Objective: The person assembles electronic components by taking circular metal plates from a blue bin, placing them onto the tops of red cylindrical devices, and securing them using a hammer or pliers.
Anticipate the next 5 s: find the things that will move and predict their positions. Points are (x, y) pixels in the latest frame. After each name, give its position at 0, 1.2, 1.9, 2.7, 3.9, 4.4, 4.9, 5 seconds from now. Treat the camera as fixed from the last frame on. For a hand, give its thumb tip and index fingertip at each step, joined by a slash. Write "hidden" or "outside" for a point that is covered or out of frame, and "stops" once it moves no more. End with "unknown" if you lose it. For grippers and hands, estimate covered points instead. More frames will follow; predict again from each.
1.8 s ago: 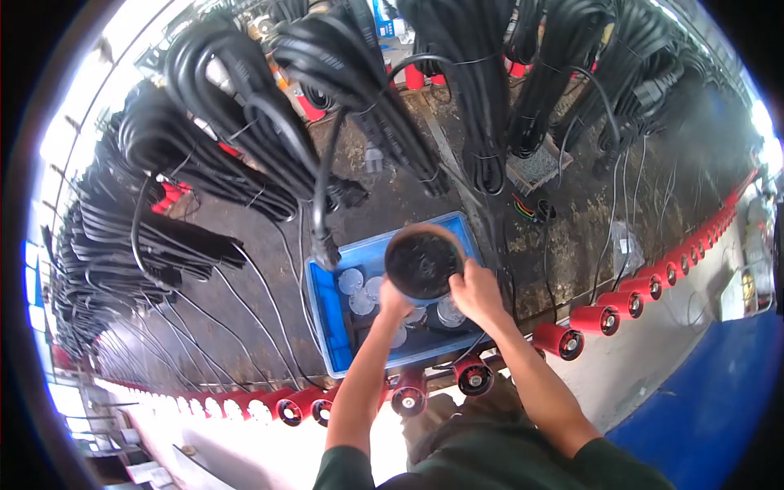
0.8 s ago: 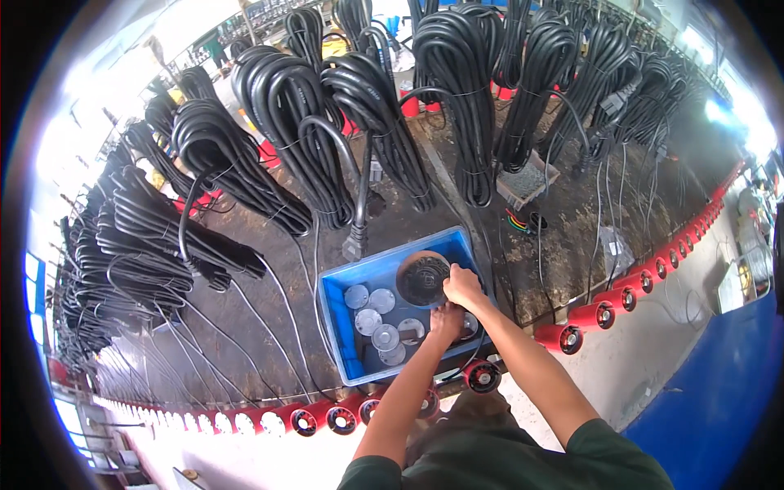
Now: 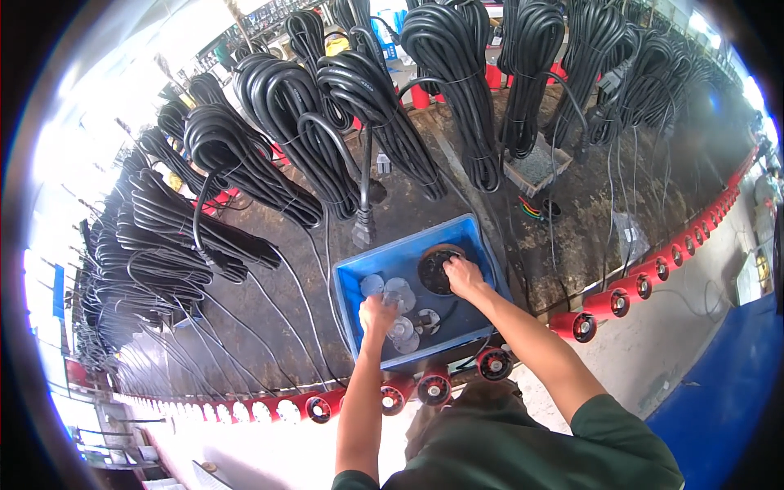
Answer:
round silver metal plate: (381, 309) (349, 353) (389, 372) (370, 384) (292, 451) (297, 452) (300, 447) (300, 444)
left hand: (395, 304)/(385, 302) (365, 345)/(336, 338) (390, 382)/(386, 341) (375, 397)/(345, 371) (288, 456)/(285, 441) (294, 454)/(293, 439) (296, 449)/(297, 434) (298, 447)/(300, 431)
right hand: (453, 274)/(449, 265) (454, 251)/(457, 248) (394, 349)/(388, 342) (425, 282)/(424, 277) (339, 386)/(339, 381) (332, 410)/(318, 405) (328, 413)/(311, 404) (327, 434)/(309, 421)

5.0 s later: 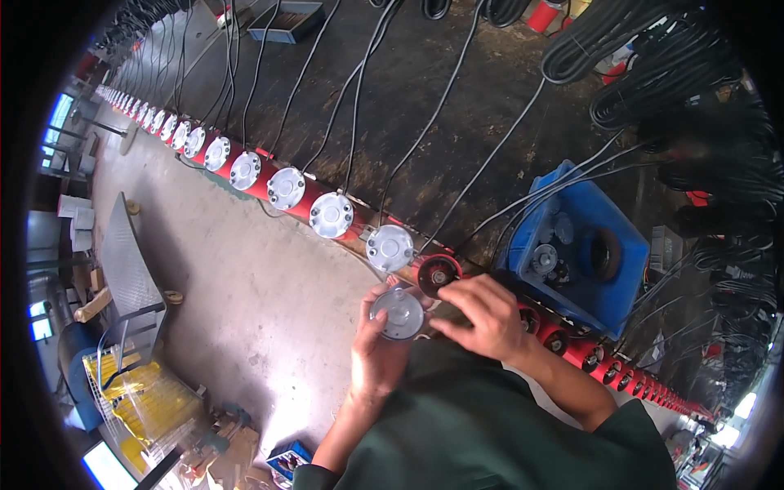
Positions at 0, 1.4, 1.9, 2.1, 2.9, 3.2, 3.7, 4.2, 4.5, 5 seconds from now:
round silver metal plate: (397, 315) (441, 279) (440, 278) (440, 280) (442, 280) (452, 282) (452, 291) (431, 276) (420, 270) (439, 276)
left hand: (381, 313)/(387, 286) (453, 303)/(422, 254) (452, 302)/(423, 254) (450, 302)/(425, 256) (452, 303)/(415, 277) (468, 299)/(428, 258) (462, 304)/(445, 270) (429, 284)/(417, 257) (417, 280)/(408, 264) (442, 305)/(407, 290)
right hand: (436, 320)/(441, 291) (471, 265)/(470, 251) (467, 280)/(460, 265) (464, 280)/(460, 266) (431, 244)/(431, 237) (442, 245)/(435, 243) (444, 254)/(435, 251) (425, 242)/(429, 227) (565, 282)/(560, 250) (586, 281)/(594, 278)

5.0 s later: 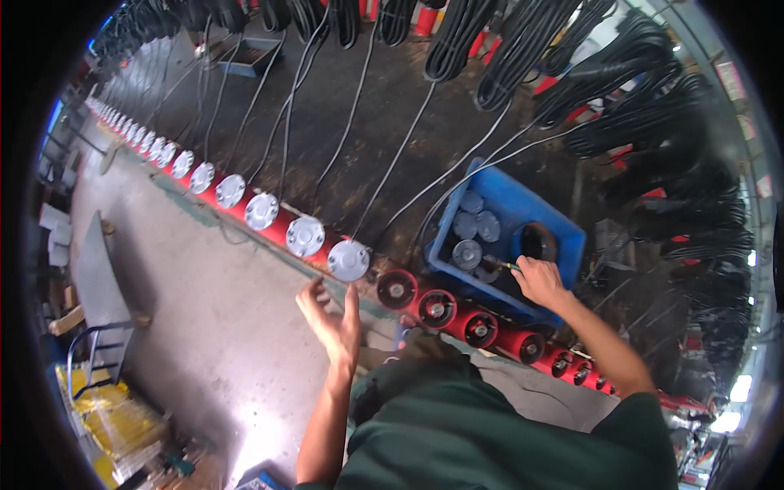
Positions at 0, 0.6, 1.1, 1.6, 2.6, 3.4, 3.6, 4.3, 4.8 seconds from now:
round silver metal plate: (467, 254) hidden hidden hidden (470, 254) (446, 260) (467, 260) (508, 282) (471, 275)
pliers with green and yellow handles: (502, 263) (424, 279) (381, 247) (399, 248) (506, 271) hidden hidden hidden hidden
left hand: (355, 291)/(323, 277) (441, 339)/(429, 332) (389, 284)/(356, 236) (392, 281)/(370, 237) (473, 254)/(472, 238) (467, 274)/(468, 264) (483, 275)/(490, 266) (542, 286)/(538, 255) (504, 300)/(483, 241)
right hand: (513, 271)/(522, 268) (407, 304)/(410, 281) (417, 245)/(376, 225) (427, 252)/(407, 234) (513, 295)/(515, 271) (529, 241)/(529, 240) (546, 247)/(548, 244) (546, 267)/(548, 261) (492, 303)/(497, 292)

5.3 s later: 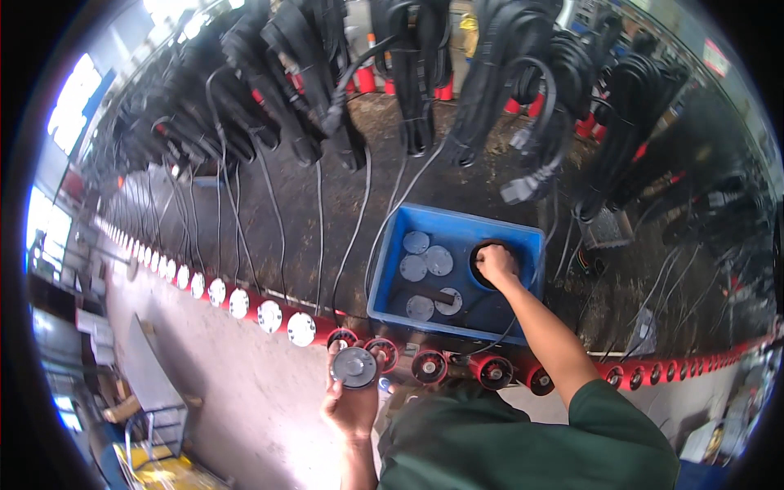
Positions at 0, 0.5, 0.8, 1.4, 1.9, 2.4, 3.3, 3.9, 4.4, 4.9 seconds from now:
round silver metal plate: (354, 367) (337, 395) (330, 389) (321, 387) (327, 387) (328, 384) (328, 388) (340, 388) (348, 347) (353, 344)
left hand: (340, 387)/(335, 343) (325, 402)/(325, 377) (319, 392)/(323, 371) (311, 390)/(315, 369) (310, 387)/(320, 368) (311, 382)/(324, 367) (313, 384)/(324, 369) (321, 383)/(343, 373) (362, 361)/(318, 332) (369, 359)/(327, 335)
right hand: (477, 263)/(479, 259) (421, 306)/(424, 310) (358, 340)/(359, 336) (357, 350)/(342, 338) (354, 353)/(342, 338) (354, 353)/(345, 337) (357, 350)/(349, 335) (356, 387)/(345, 377) (364, 345)/(364, 335) (371, 332)/(371, 323)

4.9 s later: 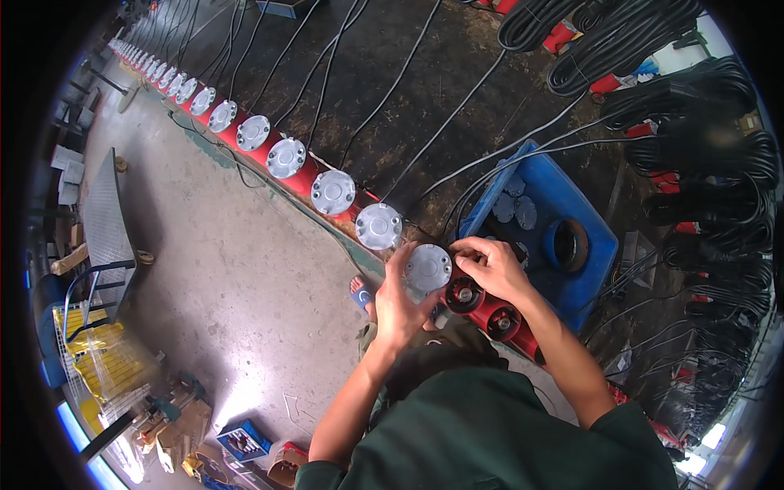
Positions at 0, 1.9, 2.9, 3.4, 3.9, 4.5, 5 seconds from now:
hammer with dark handle: hidden hidden (501, 264) (462, 279) (477, 263) (467, 270) (478, 280)
left hand: (440, 292)/(405, 245) (433, 290)/(425, 264) (448, 284)/(414, 238) (447, 282)/(418, 237) (457, 281)/(423, 228) (457, 278)/(427, 229) (459, 278)/(433, 232)
right hand: (457, 262)/(456, 249) (443, 252)/(444, 241) (493, 288)/(501, 291) (461, 298)/(472, 290) (468, 289)/(481, 286) (464, 299)/(475, 293) (469, 302)/(476, 288)

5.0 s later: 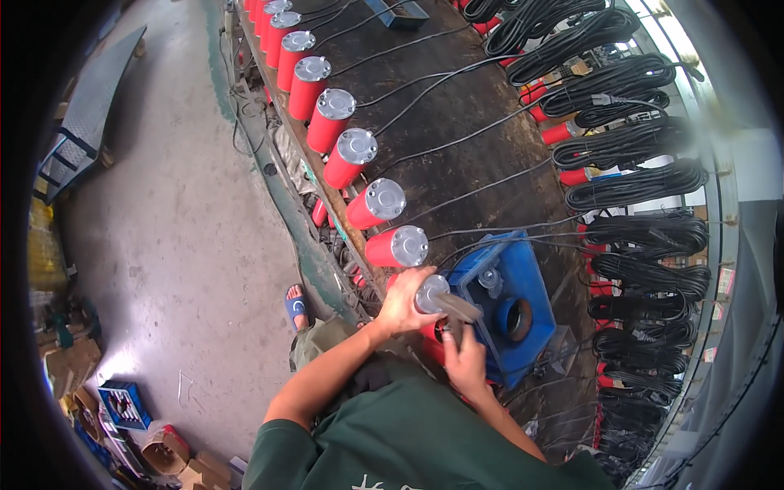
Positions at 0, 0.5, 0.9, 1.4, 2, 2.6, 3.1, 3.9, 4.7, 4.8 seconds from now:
round silver metal plate: (432, 294) (431, 294) (429, 292) (420, 288) (403, 277) (430, 290) stops
pliers with green and yellow handles: hidden hidden hidden hidden hidden (509, 320) (468, 302) (465, 315) (474, 293) (473, 290)
hammer with dark handle: (456, 320) (454, 311) (451, 307) (508, 297) hidden hidden hidden hidden hidden hidden
left hand: (440, 314)/(434, 269) (440, 312)/(425, 263) (436, 314)/(431, 266) (430, 305)/(418, 265) (419, 285)/(401, 261) (501, 358)/(489, 357) (432, 314)/(414, 269) (442, 313)/(435, 273) stops
right hand: (447, 335)/(453, 326) (447, 330)/(450, 325) (442, 324)/(448, 320) (501, 308)/(504, 315) (464, 336)/(465, 330) (521, 325)/(513, 319) (494, 316)/(483, 289) (481, 346)/(472, 338) (498, 291)/(492, 283) (497, 287)/(492, 281)

